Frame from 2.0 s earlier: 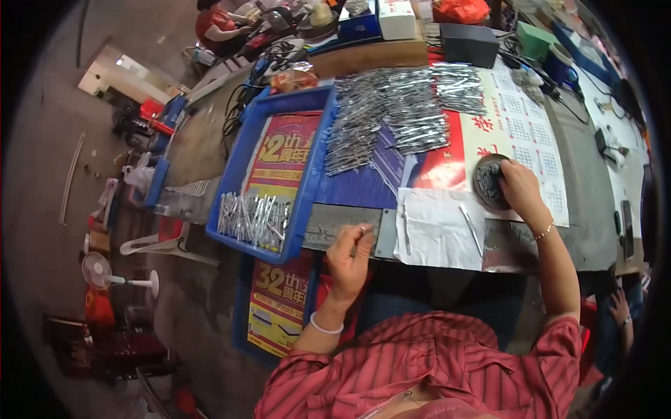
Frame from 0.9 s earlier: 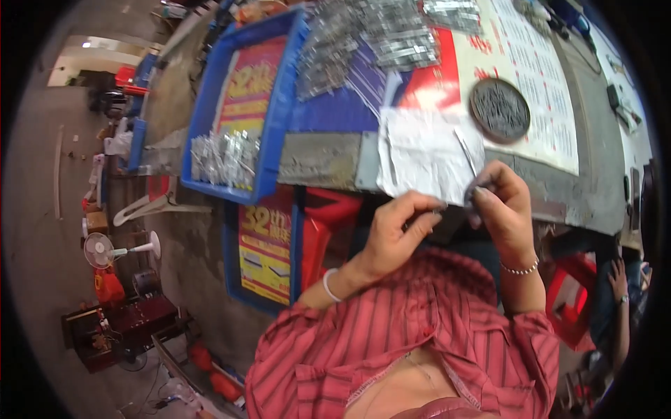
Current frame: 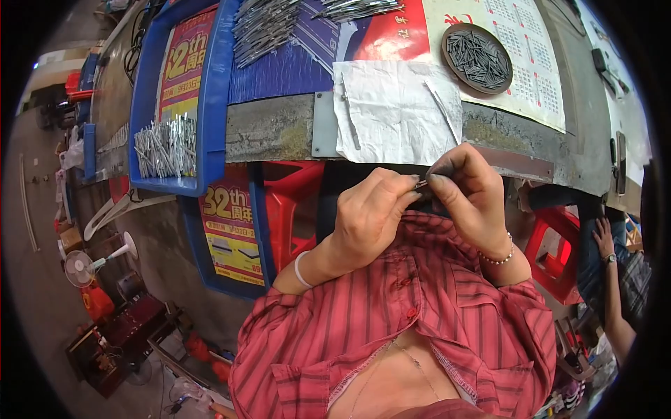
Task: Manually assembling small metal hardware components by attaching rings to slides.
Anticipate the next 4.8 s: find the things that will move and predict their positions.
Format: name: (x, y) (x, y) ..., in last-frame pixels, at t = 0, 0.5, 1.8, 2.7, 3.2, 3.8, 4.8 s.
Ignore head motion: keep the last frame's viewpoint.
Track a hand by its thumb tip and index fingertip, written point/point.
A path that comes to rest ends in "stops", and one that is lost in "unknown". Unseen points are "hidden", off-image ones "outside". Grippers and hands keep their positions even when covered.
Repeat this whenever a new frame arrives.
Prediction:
slim silver metal rod: (418, 185) (422, 184) (452, 64) hidden hidden hidden hidden
left hand: (412, 194)/(412, 180) (407, 192)/(408, 181) (438, 69)/(440, 59) outside (192, 146)/(182, 136) (169, 141)/(151, 124) (386, 202)/(389, 167)
right hand: (431, 181)/(438, 176) (438, 174)/(438, 175) (517, 139)/(519, 125) (515, 132)/(516, 127) (521, 118)/(522, 112) (514, 126)/(515, 119) (488, 54)/(490, 52)

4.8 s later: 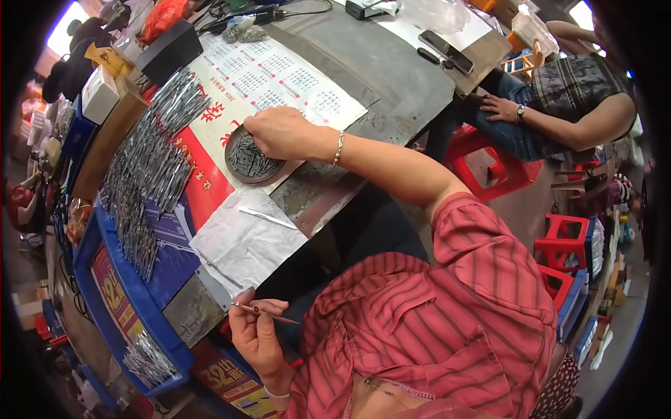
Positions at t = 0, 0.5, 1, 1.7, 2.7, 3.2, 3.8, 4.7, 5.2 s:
slim silver metal rod: (265, 313) (286, 282) (291, 275) (291, 284) (290, 286) (291, 281) (291, 277) (284, 256) (238, 219)
small dark gray pin: hidden hidden (287, 262) (291, 279) (298, 276) (296, 274) (294, 273) hidden hidden
left hand: (266, 312)/(251, 290) (287, 292)/(280, 273) (291, 286)/(290, 276) (290, 294)/(285, 286) unknown
right hand: (260, 137)/(261, 133) (280, 234)/(275, 241) (280, 249)/(280, 249) (299, 273)/(286, 269) (304, 272)/(295, 257) (305, 271)/(303, 265) (298, 268)/(305, 265) (290, 246)/(294, 250) (308, 187)/(302, 184)

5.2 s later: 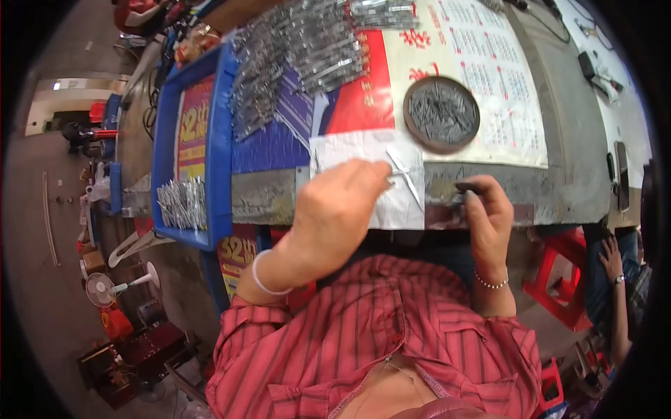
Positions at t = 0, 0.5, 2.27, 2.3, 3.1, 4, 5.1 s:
slim silver metal rod: (395, 174) (399, 0) hidden hidden hidden hidden hidden
slim silver metal rod: hidden hidden hidden hidden (339, 261) (368, 257) (378, 264)
left hand: (379, 186)/(382, 171) (395, 8)/(394, 3) (214, 153)/(216, 154) (208, 154)/(212, 154) (337, 270)/(341, 256) (362, 267)/(368, 253) (374, 270)/(371, 261)
right hand: (467, 194)/(464, 186) (476, 194)/(480, 190) (496, 165)/(498, 161) (495, 165)/(498, 161) (452, 110)/(455, 104) (415, 224)/(410, 211) (389, 261)/(394, 254)

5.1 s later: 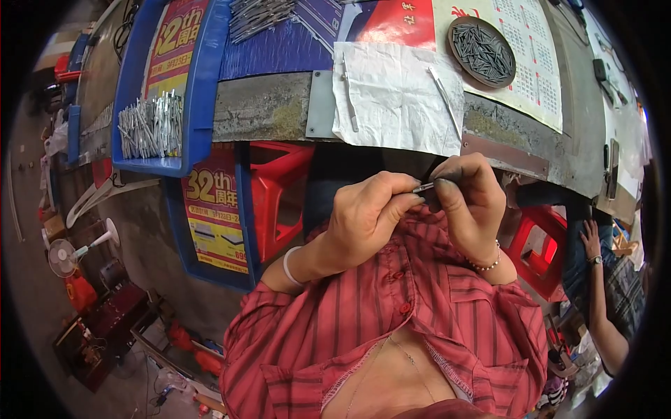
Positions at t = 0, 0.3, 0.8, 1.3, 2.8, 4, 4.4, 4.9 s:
slim silver metal rod: (421, 189) (426, 187) (430, 184) (453, 165) hidden hidden hidden hidden
slim silver metal rod: hidden hidden hidden hidden hidden (147, 102) (420, 200) (424, 181)
left hand: (414, 196)/(413, 184) (416, 196)/(413, 183) (414, 193)/(416, 183) (438, 177)/(445, 164) (167, 116)/(168, 112) (149, 133)/(136, 114) (394, 221)/(402, 179) (412, 192)/(426, 171)
right hand: (438, 184)/(443, 177) (450, 180)/(447, 175) (448, 174)/(446, 177) (468, 158)/(462, 161) (522, 132)/(522, 128) (516, 132)/(519, 125) (482, 164)/(459, 139) (483, 134)/(479, 110)

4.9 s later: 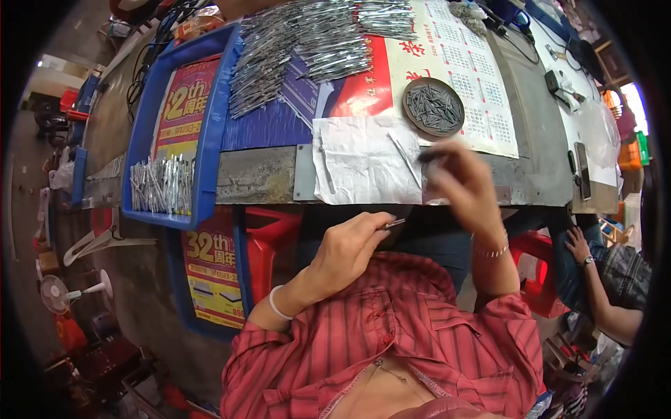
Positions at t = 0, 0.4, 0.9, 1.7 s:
slim silver metal rod: (391, 224) (372, 225) (380, 220) (390, 230)
left hand: (383, 235)/(391, 216) (368, 234)/(372, 219) (373, 229)/(379, 219) (383, 237)/(384, 224)
right hand: (435, 177)/(429, 158) (447, 106)/(448, 100) (448, 97)/(449, 97) (415, 224)/(415, 213)

